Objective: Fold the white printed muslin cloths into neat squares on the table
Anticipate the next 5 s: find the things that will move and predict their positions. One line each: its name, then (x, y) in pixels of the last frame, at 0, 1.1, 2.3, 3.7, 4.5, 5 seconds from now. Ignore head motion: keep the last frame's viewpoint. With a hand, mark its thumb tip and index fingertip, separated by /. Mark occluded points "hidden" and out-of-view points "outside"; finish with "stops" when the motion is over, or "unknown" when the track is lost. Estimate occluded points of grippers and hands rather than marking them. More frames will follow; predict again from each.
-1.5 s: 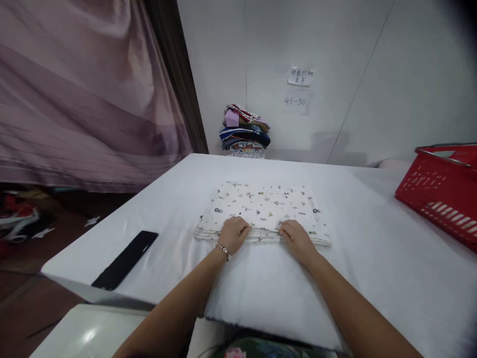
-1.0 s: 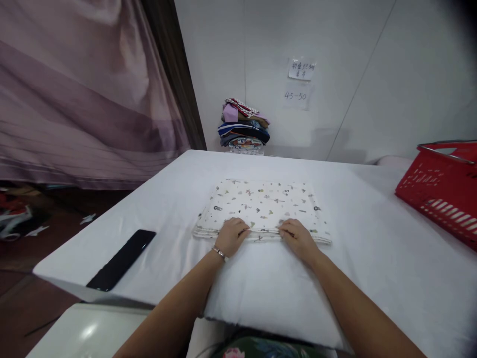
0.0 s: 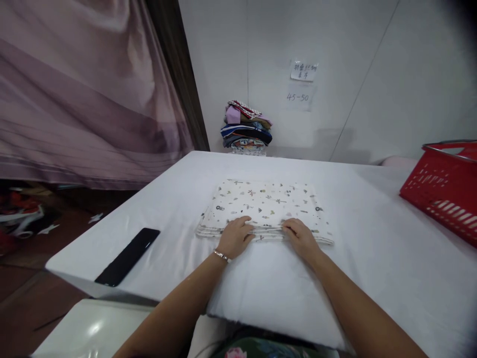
left hand: (252, 234)/(253, 231) (246, 234)/(251, 232) (246, 225)/(248, 228) (240, 234)/(243, 233) (201, 232)/(207, 230) (188, 233)/(194, 228)
right hand: (285, 228)/(282, 230) (285, 230)/(279, 229) (274, 232)/(270, 229) (252, 232)/(249, 228) (245, 235)/(240, 233) (243, 237)/(237, 236)

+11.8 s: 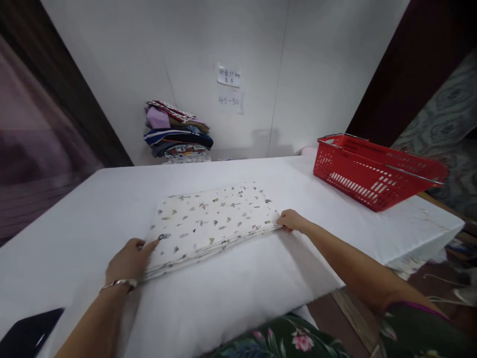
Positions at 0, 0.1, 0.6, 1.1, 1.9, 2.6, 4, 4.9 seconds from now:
white printed muslin cloth: (215, 223) (217, 220) (223, 220) (225, 220) (223, 219) stops
left hand: (157, 239)/(145, 245) (157, 239)/(146, 245) (158, 243)/(146, 248) (159, 245)/(146, 250) (200, 257)/(201, 256) (198, 257)/(199, 259) (198, 254)/(197, 255) (200, 262)/(199, 263)
right hand: (278, 224)/(281, 223) (277, 223)/(281, 223) (279, 222)/(286, 224) (282, 224)/(285, 224) (247, 238)/(243, 241) (248, 240)/(245, 242) (249, 237)/(244, 240) (252, 240)/(247, 242)

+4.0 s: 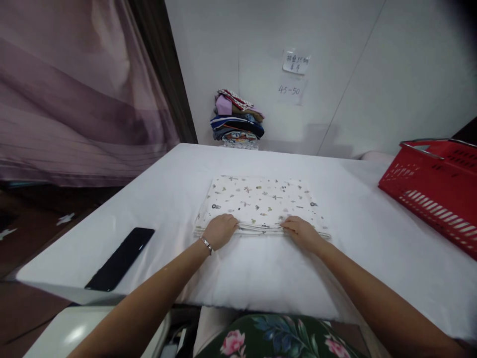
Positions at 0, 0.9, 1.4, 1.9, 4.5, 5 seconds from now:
left hand: (238, 226)/(236, 227) (238, 233)/(237, 233) (237, 234)/(240, 230) (233, 233)/(242, 230) (217, 179)/(212, 179) (217, 181)/(213, 179)
right hand: (285, 228)/(279, 229) (287, 231)/(282, 232) (288, 235)/(281, 232) (291, 235)/(281, 234) (293, 194)/(293, 188) (293, 195)/(294, 188)

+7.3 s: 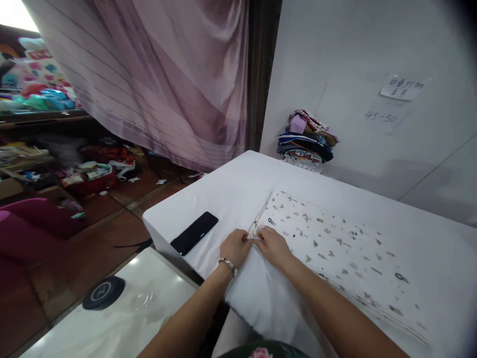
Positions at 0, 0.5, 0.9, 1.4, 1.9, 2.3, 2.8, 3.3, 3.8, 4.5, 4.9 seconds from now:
left hand: (250, 240)/(248, 238) (250, 241)/(248, 238) (249, 240)/(248, 238) (248, 241)/(249, 235) (248, 240)/(249, 234) (248, 238)/(249, 230) (248, 234)/(248, 228) (249, 235)/(249, 229) (252, 238)/(248, 240) (252, 236)/(247, 230) (253, 236)/(248, 231)

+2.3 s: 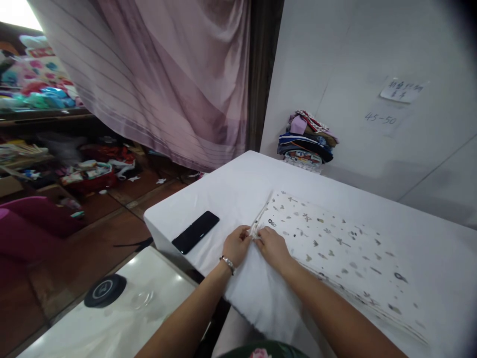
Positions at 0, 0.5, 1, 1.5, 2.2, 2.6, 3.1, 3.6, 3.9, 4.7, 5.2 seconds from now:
white printed muslin cloth: (329, 249) (329, 249) (329, 249) (329, 249) (329, 249) (328, 249) (327, 250) (325, 244) (326, 244) (312, 237) (318, 239)
left hand: (250, 238)/(251, 230) (249, 234)/(249, 227) (250, 234)/(250, 228) (253, 237)/(249, 239) (254, 235)/(248, 229) (254, 236)/(249, 230) (255, 234)/(249, 229) (251, 232)/(248, 225) (250, 230)/(247, 221) (250, 226)/(248, 223) (253, 224)/(247, 223)
right hand: (257, 240)/(259, 240) (259, 235)/(261, 240) (254, 241)/(258, 239) (262, 233)/(262, 231) (256, 239)/(256, 239) (259, 233)/(260, 238) (255, 240)/(253, 241) (280, 267)/(276, 247) (341, 308)/(339, 278) (442, 329)/(432, 334) (404, 312)/(418, 328)

